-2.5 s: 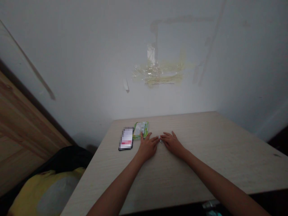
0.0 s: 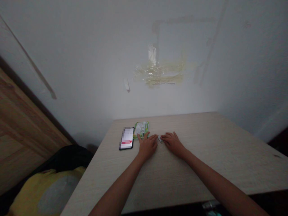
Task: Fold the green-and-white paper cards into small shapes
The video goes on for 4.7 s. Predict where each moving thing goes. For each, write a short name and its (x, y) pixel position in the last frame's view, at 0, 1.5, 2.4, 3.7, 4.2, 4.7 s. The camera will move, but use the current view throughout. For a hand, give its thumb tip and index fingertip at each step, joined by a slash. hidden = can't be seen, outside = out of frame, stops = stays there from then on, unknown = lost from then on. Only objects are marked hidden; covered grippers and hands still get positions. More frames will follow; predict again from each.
left hand: (157, 142)/(159, 136) (159, 144)/(162, 142) (160, 147)/(162, 144) stops

